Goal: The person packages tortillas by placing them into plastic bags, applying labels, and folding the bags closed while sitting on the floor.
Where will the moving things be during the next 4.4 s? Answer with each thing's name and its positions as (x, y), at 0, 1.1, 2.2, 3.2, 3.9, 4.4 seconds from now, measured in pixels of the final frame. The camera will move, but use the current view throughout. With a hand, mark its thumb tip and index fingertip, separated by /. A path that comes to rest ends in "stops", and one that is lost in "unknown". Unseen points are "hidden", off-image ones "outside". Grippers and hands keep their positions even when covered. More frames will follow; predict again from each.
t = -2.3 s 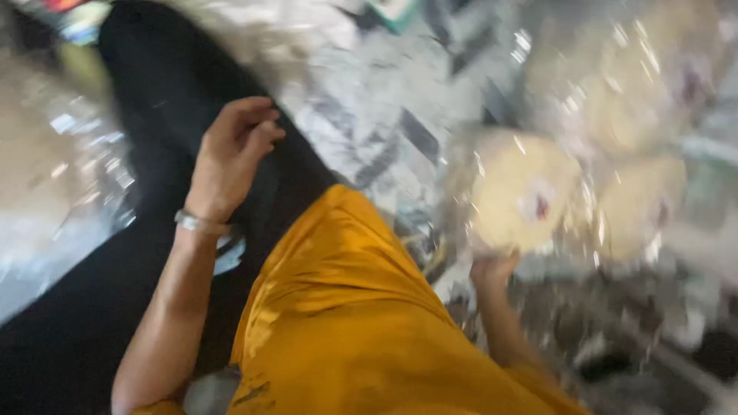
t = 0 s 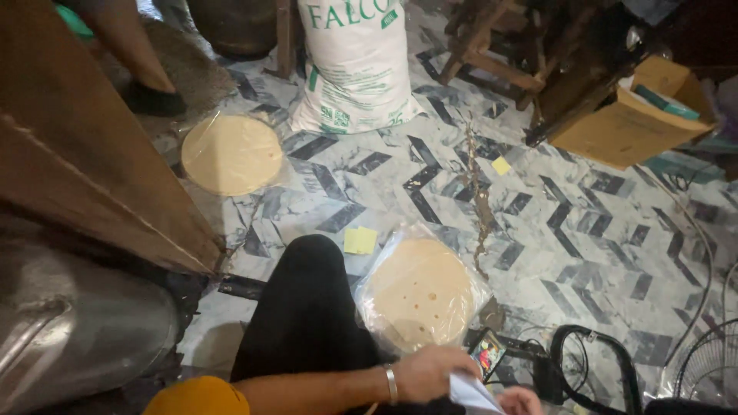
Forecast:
clear disposable plastic glove: (475, 394) (430, 307) (437, 306) (454, 298) (449, 311) (451, 305)
left hand: (463, 386)/(478, 377) (411, 293)/(417, 293) (415, 294)/(424, 290) (437, 295)/(443, 264) (441, 323)/(448, 306) (441, 308)/(453, 285)
right hand: (504, 400)/(507, 384) (432, 339)/(444, 310) (460, 344)/(457, 326) (484, 325)/(484, 329) (440, 343)/(442, 333) (470, 319)/(471, 319)

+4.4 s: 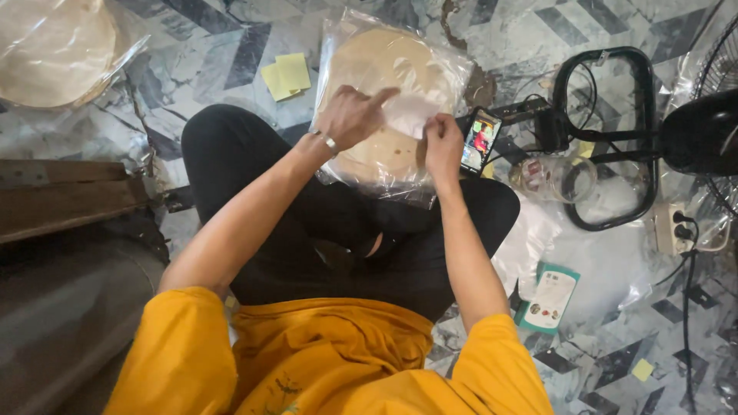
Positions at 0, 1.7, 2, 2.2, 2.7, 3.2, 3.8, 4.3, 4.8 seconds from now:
clear disposable plastic glove: (409, 113) (382, 121) (383, 101) (384, 96) (387, 85) stops
red and white label sticker: hidden hidden hidden hidden hidden hidden (396, 171) (369, 192) (358, 164)
left hand: (389, 128)/(394, 92) (388, 174)/(394, 170) (391, 189)/(393, 170) (422, 125)/(426, 93) (422, 136)/(436, 105) (389, 132)/(393, 111) (403, 188)/(406, 155) (342, 201)/(354, 185) (374, 196)/(377, 179)
right hand: (431, 121)/(433, 120) (407, 140)/(397, 133) (394, 140)/(398, 124) (433, 190)/(424, 170) (592, 165)/(591, 165) (544, 166)/(553, 167) (420, 172)/(412, 156) (400, 179)/(398, 175) (395, 176)/(387, 172)

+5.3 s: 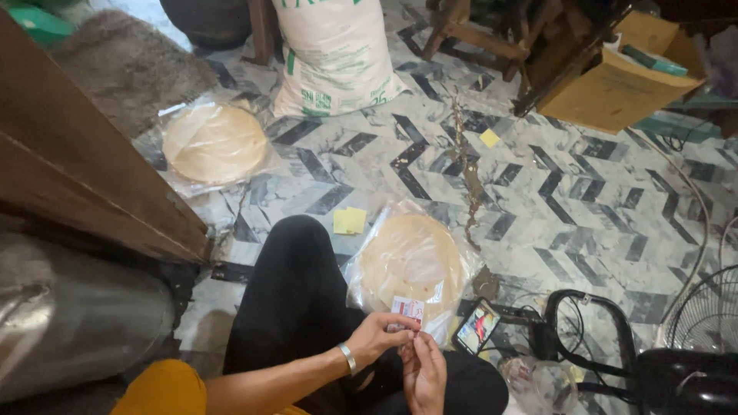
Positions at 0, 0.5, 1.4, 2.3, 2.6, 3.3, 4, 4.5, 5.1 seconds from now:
clear bag of tortillas: (412, 267) (412, 267) (412, 267) (412, 267) (412, 267) (412, 267) (412, 267) (412, 267) (425, 285)
red and white label sticker: (406, 312) (404, 314) (414, 318) (414, 314) (414, 313) (443, 332) (458, 275) (451, 272) (444, 268)
yellow label backing paper: hidden hidden hidden (471, 343) (540, 319) (502, 298) stops
left hand: (410, 334)/(417, 329) (408, 338)/(413, 334) (417, 341)/(421, 336) (398, 324)/(398, 321) (403, 322)/(401, 318) (437, 345)/(436, 337) (447, 264)/(439, 263) (438, 276)/(446, 267) (408, 241)/(392, 234)
right hand: (421, 340)/(415, 332) (415, 343)/(408, 336) (424, 344)/(419, 337) (486, 354)/(484, 347) (554, 344)/(550, 343) (437, 348)/(448, 338) (480, 273)/(481, 274) unknown

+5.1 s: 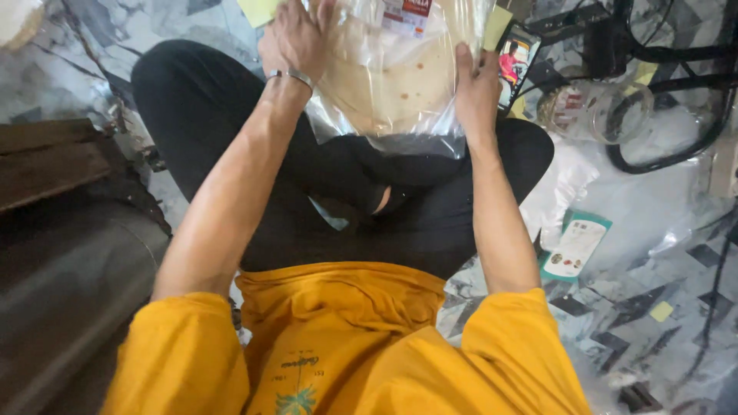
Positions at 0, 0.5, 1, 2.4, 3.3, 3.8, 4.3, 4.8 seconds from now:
clear bag of tortillas: (390, 58) (460, 203) outside hidden outside stops
red and white label sticker: (407, 14) (431, 153) outside hidden hidden hidden hidden hidden
clear disposable plastic glove: hidden hidden hidden hidden (627, 290) (536, 296) (585, 317) (522, 260)
left hand: (330, 1)/(304, 2) (366, 154)/(358, 142) outside (359, 290)/(365, 268) (464, 308)/(472, 290) (481, 309)/(475, 249) (554, 322)/(582, 258) (464, 287)/(520, 290)
right hand: (464, 48)/(472, 55) (469, 227)/(466, 206) outside (605, 207)/(603, 204) (651, 331)/(666, 320) (570, 327)/(562, 312) (569, 352)/(561, 324) (526, 341)/(519, 342)

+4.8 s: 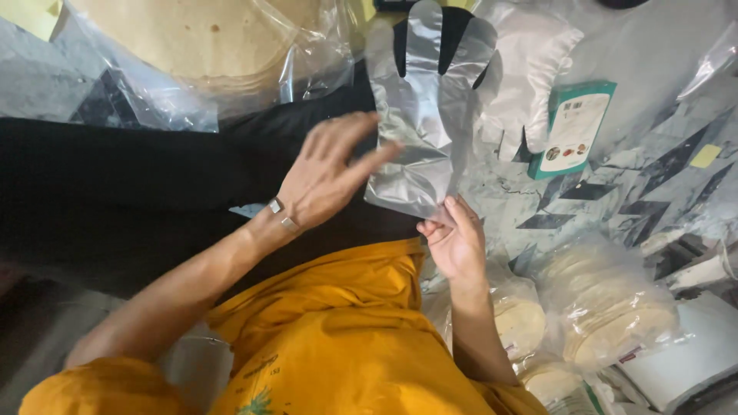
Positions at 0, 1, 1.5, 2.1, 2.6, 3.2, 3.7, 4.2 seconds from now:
clear disposable plastic glove: (422, 121) (425, 129) (413, 129) (414, 143) (411, 143) (402, 139) (396, 131) (402, 135)
left hand: (355, 167)/(396, 142) (396, 198)/(420, 180) (388, 204)/(410, 192) (369, 205)/(382, 190) (377, 161)/(385, 150) (374, 149)/(364, 155) (388, 185)/(402, 163) (403, 205)/(400, 163)
right hand: (453, 201)/(447, 204) (475, 195)/(466, 199) (450, 197)/(447, 178) (450, 198)/(440, 181) (466, 175)/(459, 166) (393, 197)/(406, 161) (399, 196)/(400, 179) (405, 190)/(403, 181)

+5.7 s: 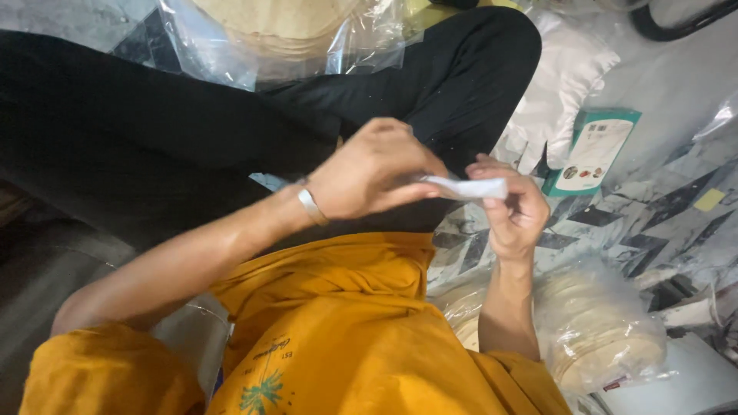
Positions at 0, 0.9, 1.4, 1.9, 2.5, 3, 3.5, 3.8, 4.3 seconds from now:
clear disposable plastic glove: (467, 187) (336, 128) outside hidden hidden hidden hidden hidden hidden
clear bag of tortillas: (283, 21) (344, 21) outside outside stops
clear disposable plastic glove: hidden hidden hidden hidden (575, 71) (623, 84) (506, 101) (487, 97) (481, 106)
left hand: (428, 194)/(439, 172) (305, 29)/(303, 25) (289, 88)/(290, 78) (341, 0)/outside (305, 106)/(315, 39) (491, 118)/(558, 55) (442, 150)/(481, 133) (435, 139)/(469, 131) (434, 161)/(436, 153)
right hand: (487, 196)/(492, 184) (378, 119)/(370, 103) outside (598, 124)/(593, 99) (573, 91)/(595, 73) (638, 135)/(654, 129) (508, 152)/(510, 145) (498, 159)/(488, 142) (506, 165)/(507, 148)

